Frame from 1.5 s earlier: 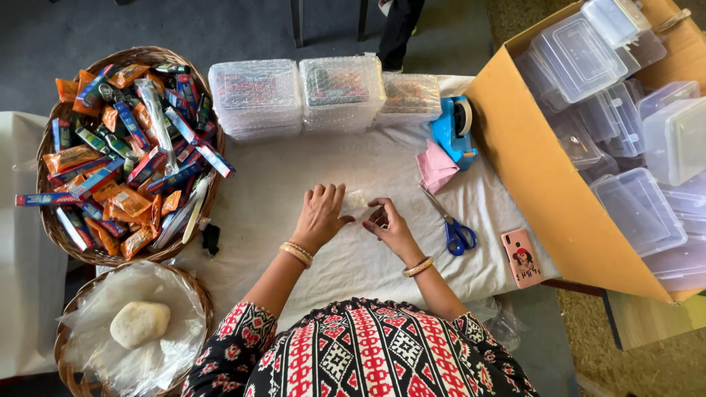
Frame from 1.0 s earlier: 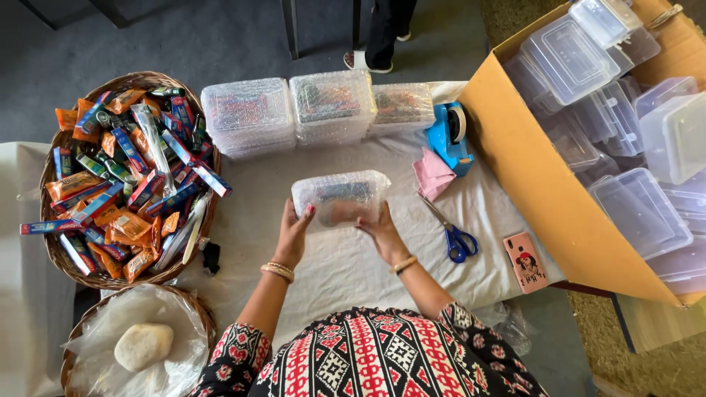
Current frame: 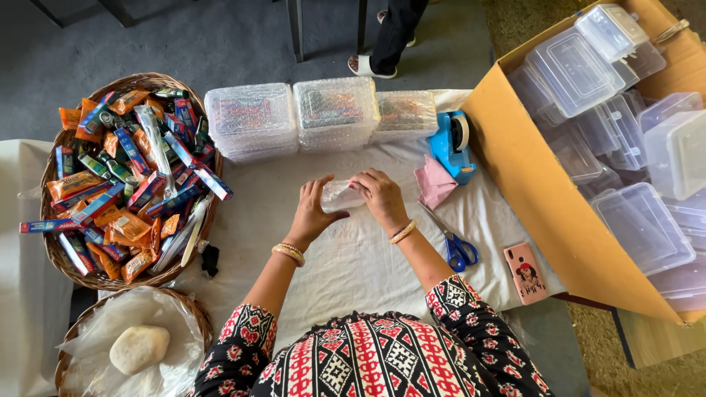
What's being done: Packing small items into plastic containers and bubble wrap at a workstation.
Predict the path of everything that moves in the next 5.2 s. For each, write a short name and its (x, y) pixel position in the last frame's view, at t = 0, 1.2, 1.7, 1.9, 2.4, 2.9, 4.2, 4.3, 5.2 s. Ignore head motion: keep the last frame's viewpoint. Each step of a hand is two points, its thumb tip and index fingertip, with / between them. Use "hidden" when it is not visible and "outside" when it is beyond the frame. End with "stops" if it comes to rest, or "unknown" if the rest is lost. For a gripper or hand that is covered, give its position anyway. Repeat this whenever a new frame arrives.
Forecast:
left hand: (348, 215)/(333, 176) (345, 193)/(334, 185) (344, 186)/(329, 184) (345, 186)/(330, 184) (345, 190)/(332, 185) (344, 186)/(329, 181) (324, 190)/(322, 192) (324, 191)/(322, 192) (331, 206)/(333, 189)
right hand: (351, 186)/(353, 181) (358, 192)/(371, 176) (355, 188)/(358, 178) (349, 191)/(354, 183) (355, 190)/(364, 172) (350, 186)/(361, 169) (354, 191)/(341, 187) stops

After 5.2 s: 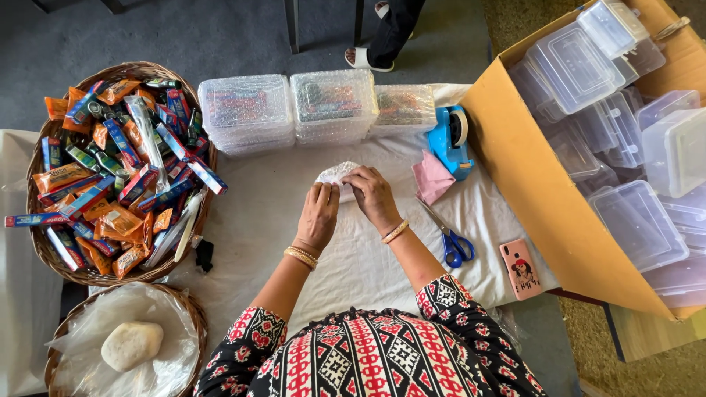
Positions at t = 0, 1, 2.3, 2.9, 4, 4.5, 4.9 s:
left hand: (332, 201)/(334, 184) (335, 200)/(339, 184) (330, 177)/(329, 176) (330, 183)/(326, 161) (327, 179)/(330, 169) stops
right hand: (353, 184)/(344, 179) (353, 176)/(357, 166) (350, 169)/(354, 168) (341, 173)/(349, 166) (339, 176)/(339, 168) (339, 176)/(337, 165) (341, 171)/(342, 165)

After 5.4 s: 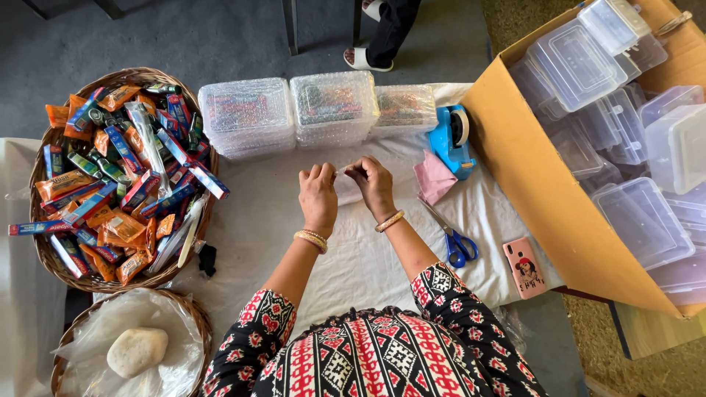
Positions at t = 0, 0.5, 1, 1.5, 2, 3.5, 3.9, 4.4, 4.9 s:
left hand: (332, 176)/(333, 175) (334, 179)/(334, 167) (331, 177)/(334, 169) (332, 183)/(336, 171) (342, 181)/(335, 167) (330, 208)/(339, 184) (332, 210)/(343, 189) (333, 210)/(341, 188) (333, 210)/(350, 186)
right hand: (347, 169)/(356, 169) (355, 169)/(356, 166) (354, 170)/(353, 165) (348, 171)/(353, 165) (354, 170)/(354, 166) (353, 201)/(347, 183) (357, 201)/(349, 188) (363, 181)/(369, 172) (357, 185)/(358, 175)

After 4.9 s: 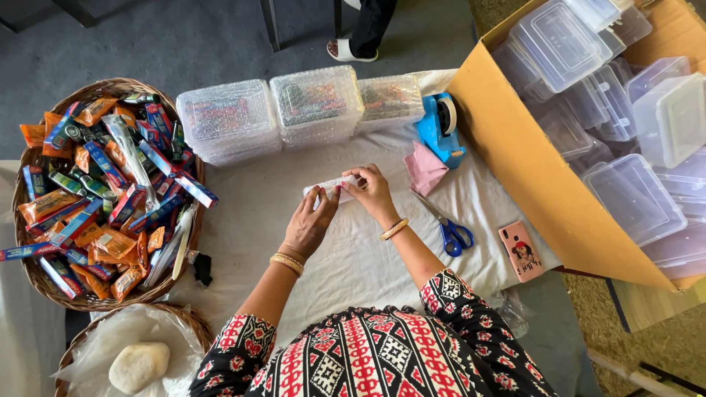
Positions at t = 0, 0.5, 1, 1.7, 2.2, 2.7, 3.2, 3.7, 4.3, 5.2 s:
left hand: (322, 212)/(338, 187) (323, 212)/(340, 189) (321, 214)/(340, 189) (320, 213)/(339, 188) (320, 215)/(337, 190) (323, 215)/(336, 190) (323, 216)/(335, 194) (321, 215)/(333, 188) (318, 213)/(328, 191) (307, 207)/(322, 186)
right hand: (344, 185)/(345, 175) (362, 178)/(362, 168) (453, 141)/(454, 144) (460, 159)/(467, 157) (447, 176)/(450, 177) (342, 187)/(346, 189) (342, 189)/(353, 183) (344, 194)/(355, 180) (358, 186)/(361, 179) (331, 201)/(323, 187)

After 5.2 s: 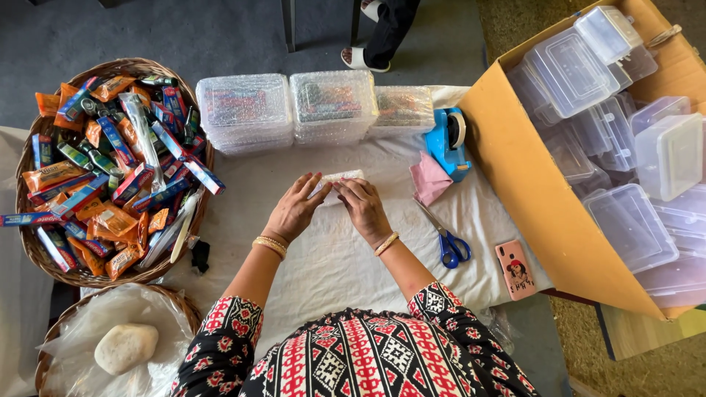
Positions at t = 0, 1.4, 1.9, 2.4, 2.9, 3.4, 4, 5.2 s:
right hand: (340, 197)/(334, 182) (463, 166)/(465, 165) (455, 174)/(457, 175) (354, 186)/(357, 189) (330, 185)/(336, 184) (329, 187)/(335, 188) (328, 185)/(340, 176) (342, 201)/(350, 184)

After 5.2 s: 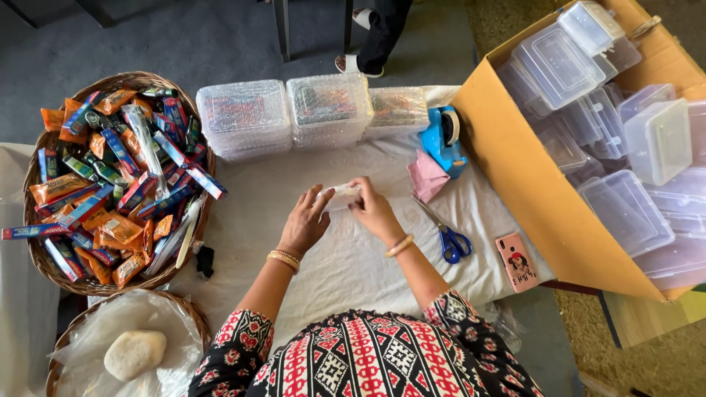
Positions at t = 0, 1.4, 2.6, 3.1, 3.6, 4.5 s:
bubble-wrapped plastic container: (341, 197) (371, 218) (409, 95) (405, 100) stops
left hand: (326, 214)/(332, 190) (350, 216)/(343, 203) (328, 281)/(319, 247) (328, 286)/(319, 252) (323, 287)/(315, 252) (284, 338)/(279, 311)
right hand: (349, 203)/(355, 185) (417, 201)/(395, 200) (436, 90)/(432, 96) (438, 98)/(447, 102) (383, 234)/(384, 211) (398, 282)/(410, 249)

